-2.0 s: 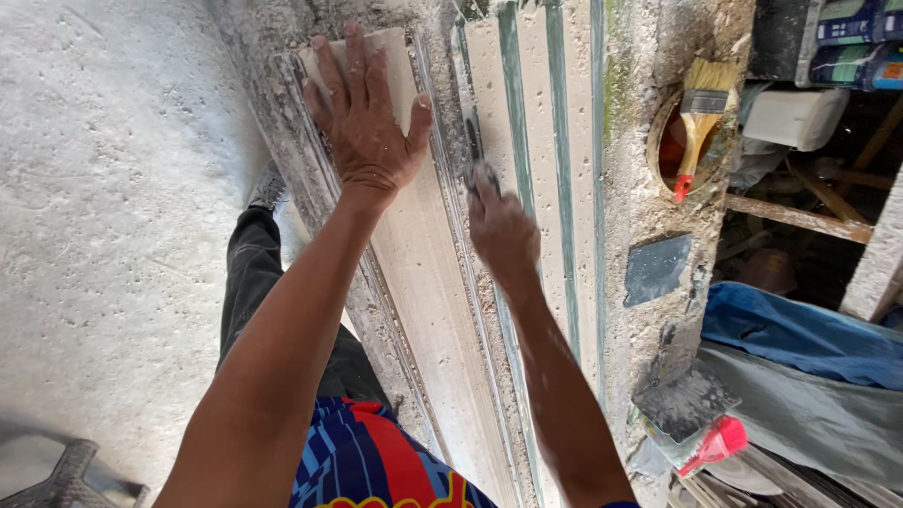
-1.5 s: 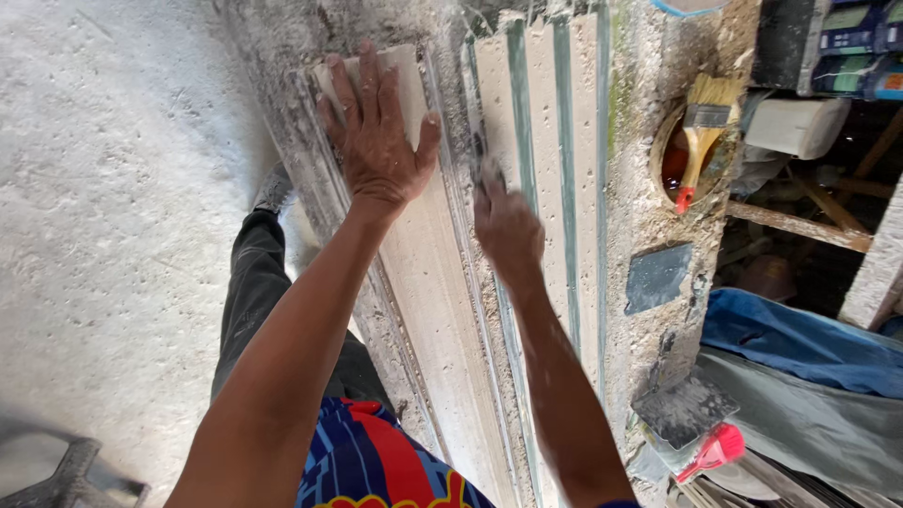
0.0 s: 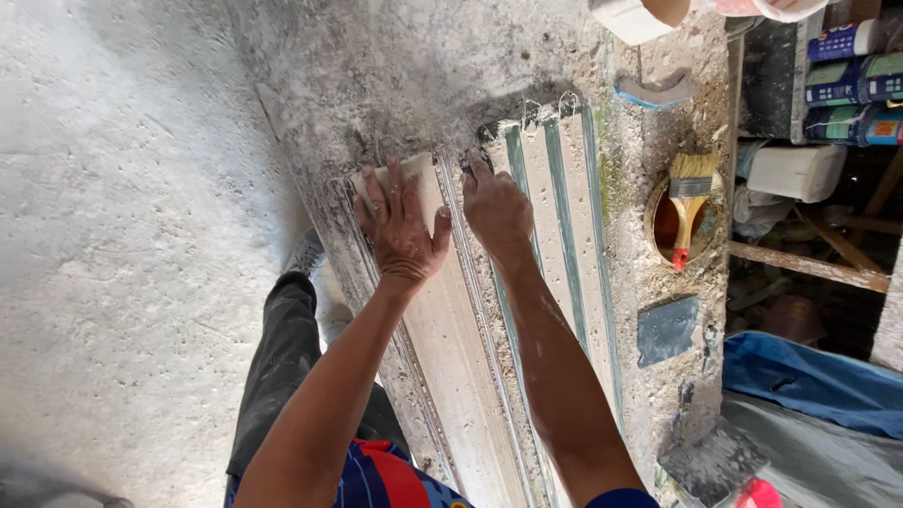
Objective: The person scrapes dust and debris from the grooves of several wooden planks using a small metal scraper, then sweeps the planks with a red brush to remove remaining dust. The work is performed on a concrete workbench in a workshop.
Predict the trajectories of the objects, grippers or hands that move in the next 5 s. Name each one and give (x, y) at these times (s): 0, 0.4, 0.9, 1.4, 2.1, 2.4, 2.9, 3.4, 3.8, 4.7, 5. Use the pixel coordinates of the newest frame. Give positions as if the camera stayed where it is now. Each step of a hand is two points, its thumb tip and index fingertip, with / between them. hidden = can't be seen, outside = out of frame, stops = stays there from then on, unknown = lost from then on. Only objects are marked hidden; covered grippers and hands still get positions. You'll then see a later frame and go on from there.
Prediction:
small metal scraper with red-brown handle: (474, 164) (475, 160) (482, 162) (483, 200) (478, 170) (483, 194) (523, 453) (378, 457) (375, 461) (371, 454) (375, 412)
left hand: (445, 201)/(409, 166) (446, 205)/(411, 169) (447, 207)/(412, 170) (447, 206)/(413, 168) (445, 206)/(413, 175) (445, 205)/(410, 170) (437, 209)/(406, 173) (389, 259)/(396, 196) (235, 238)/(219, 177) (400, 375)/(406, 399) (411, 326)/(413, 334)
right hand: (465, 181)/(474, 155) (467, 189)/(475, 160) (472, 186)/(483, 158) (471, 227)/(480, 193) (473, 192)/(479, 170) (468, 209)/(476, 182) (509, 452)/(514, 439) (378, 440)/(379, 441) (377, 454)/(363, 451) (352, 470)/(345, 454) (363, 438)/(359, 421)

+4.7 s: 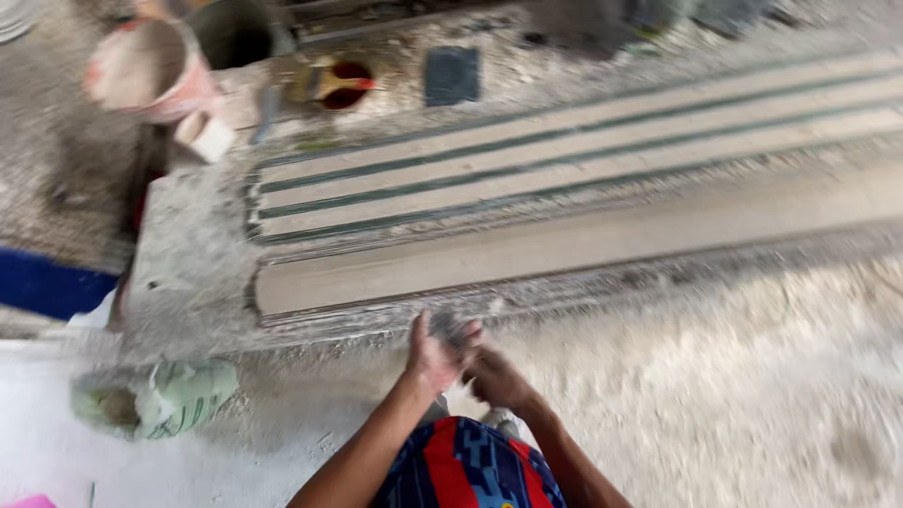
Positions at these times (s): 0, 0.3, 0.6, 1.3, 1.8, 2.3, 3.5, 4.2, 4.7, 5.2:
small metal scraper with red-brown handle: (460, 346) (429, 335) (524, 272) (503, 253) (529, 128) (517, 42) (514, 61) stops
red plastic hand brush: outside outside outside outside outside outside hidden (324, 232) (330, 246) (356, 257)
left hand: (427, 311)/(465, 310) (383, 296)/(417, 295) (369, 274)/(392, 280) (420, 268)/(367, 267) (406, 285)/(352, 292) (381, 344)/(353, 301) (388, 274)/(340, 288) (369, 266)/(365, 271) (293, 252)/(296, 247) (252, 293)/(254, 289)
right hand: (467, 364)/(464, 367) (448, 349)/(449, 350) (509, 270)/(501, 291) (512, 279)/(520, 278) (545, 148)/(546, 133) (524, 63)/(523, 41) unknown

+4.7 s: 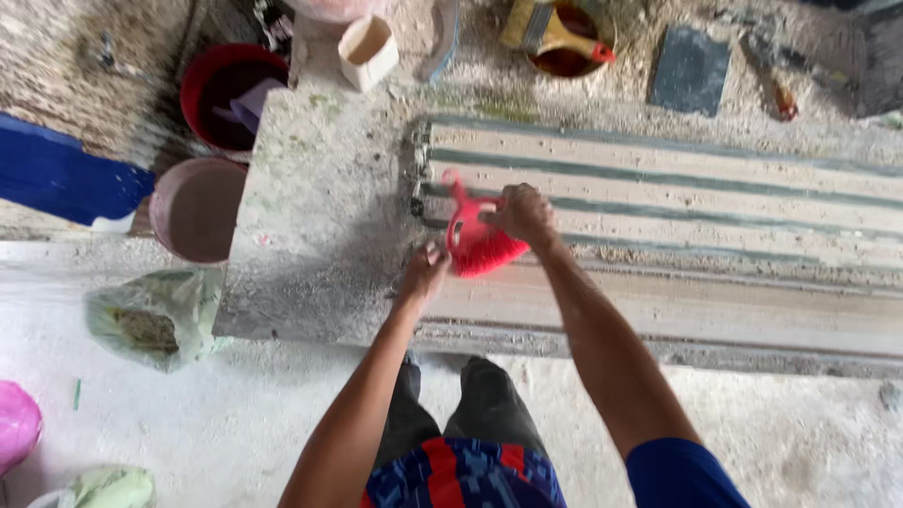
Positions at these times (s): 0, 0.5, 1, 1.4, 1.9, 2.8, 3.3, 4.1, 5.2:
red plastic hand brush: (480, 234) (508, 256) (610, 328) (422, 317) (382, 279) (375, 131) (291, 108) (271, 280) (181, 316)
left hand: (453, 241)/(442, 226) (379, 268)/(374, 259) (372, 270)/(378, 259) (348, 264)/(366, 254) (326, 266)/(349, 258) (294, 285)/(256, 258) (283, 282)/(253, 258) (252, 273)/(235, 241) (76, 324)/(93, 338)
right hand: (473, 219)/(500, 206) (502, 283)/(508, 257) (561, 325)/(572, 318) (400, 352)/(427, 329) (368, 315)/(387, 297) (349, 147)/(362, 139) (287, 128)/(291, 114) (253, 313)/(278, 298) (135, 323)/(167, 331)

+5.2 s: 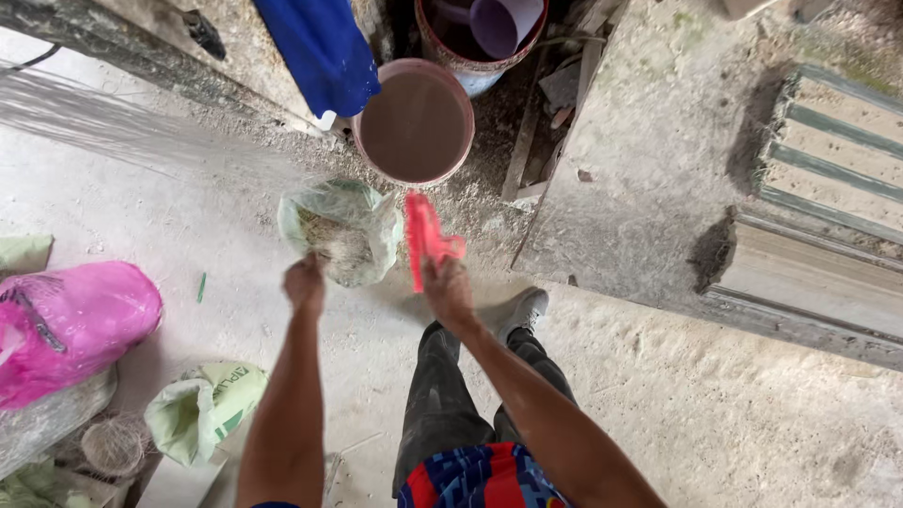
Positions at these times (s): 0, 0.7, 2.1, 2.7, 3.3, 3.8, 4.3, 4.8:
red plastic hand brush: (427, 240) (511, 287) (802, 172) (838, 138) (815, 197) (815, 195) (808, 192) (776, 109)
left hand: (322, 229)/(321, 245) (460, 259)/(451, 255) (689, 242)/(682, 212) (707, 155)/(711, 139) (690, 154)/(686, 152) (703, 162)/(701, 154) (709, 144)/(709, 144) (570, 180)/(551, 186)
right hand: (415, 242)/(429, 255) (521, 294)/(521, 292) (803, 156)/(782, 175) (847, 144)/(828, 172) (826, 203)/(813, 228) (827, 200)/(813, 220) (817, 196)/(804, 219) (798, 118)/(785, 134)

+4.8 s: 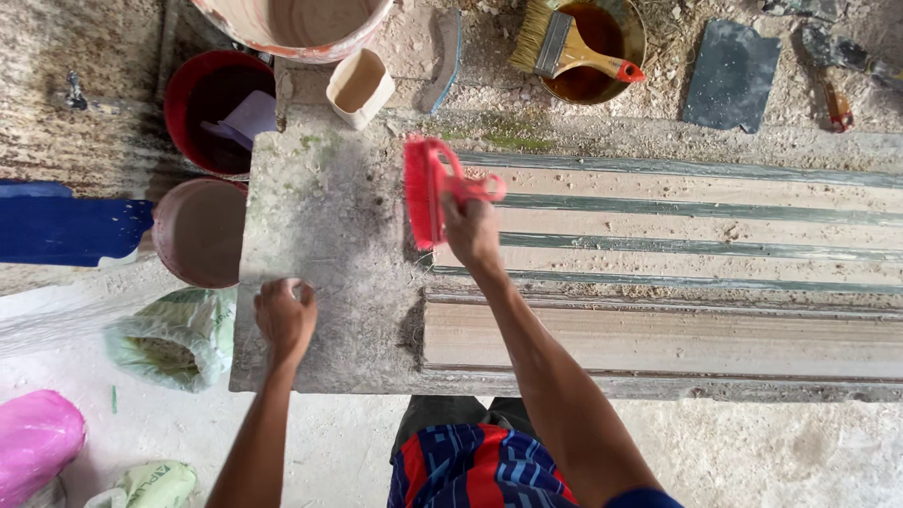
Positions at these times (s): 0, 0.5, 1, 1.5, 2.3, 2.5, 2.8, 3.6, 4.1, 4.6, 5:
red plastic hand brush: (439, 190) (498, 181) (459, 217) (680, 211) (704, 216) (601, 260) outside (807, 312) (503, 295) (847, 319) (544, 351)
left hand: (308, 279)/(297, 286) (375, 286)/(365, 274) (405, 298)/(396, 282) (409, 311)/(404, 300) (520, 372)/(511, 361) (523, 373)/(511, 357) (458, 419)/(445, 409) (464, 458)/(448, 448) (432, 393)/(419, 380) (400, 417)/(387, 406) (422, 352)/(410, 335)
right hand: (462, 193)/(458, 209) (530, 162)/(523, 168) (515, 212)/(508, 226) (692, 210)/(687, 201) (717, 230)/(704, 227) (610, 268)/(597, 268) outside (837, 304)/(837, 286) (548, 302)/(535, 290) (809, 304)/(823, 280) (572, 365)/(561, 347)

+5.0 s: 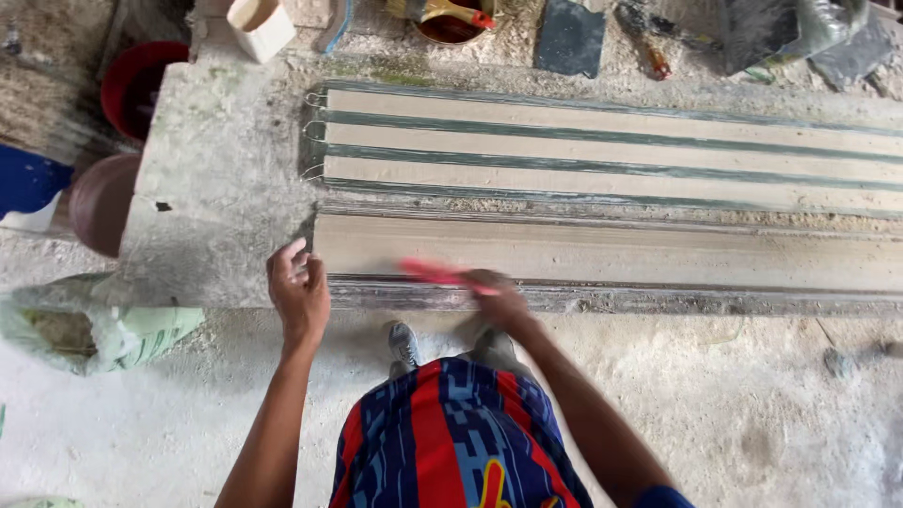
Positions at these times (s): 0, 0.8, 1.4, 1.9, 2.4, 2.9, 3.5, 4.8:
red plastic hand brush: (440, 274) (578, 292) (619, 300) (691, 204) (840, 257) (588, 226) (824, 188) outside
left hand: (314, 260)/(304, 247) (414, 272)/(402, 255) (547, 240)/(499, 229) (562, 264)/(502, 247) (573, 286)/(509, 250) (571, 269)/(498, 252) (641, 258)/(581, 251) (631, 251)/(576, 245)
right hand: (467, 285)/(457, 270) (614, 306)/(597, 293) (650, 319)/(645, 312) (705, 227)/(693, 224) (865, 264)/(853, 266) (634, 245)/(625, 241) (825, 206)/(820, 202) outside

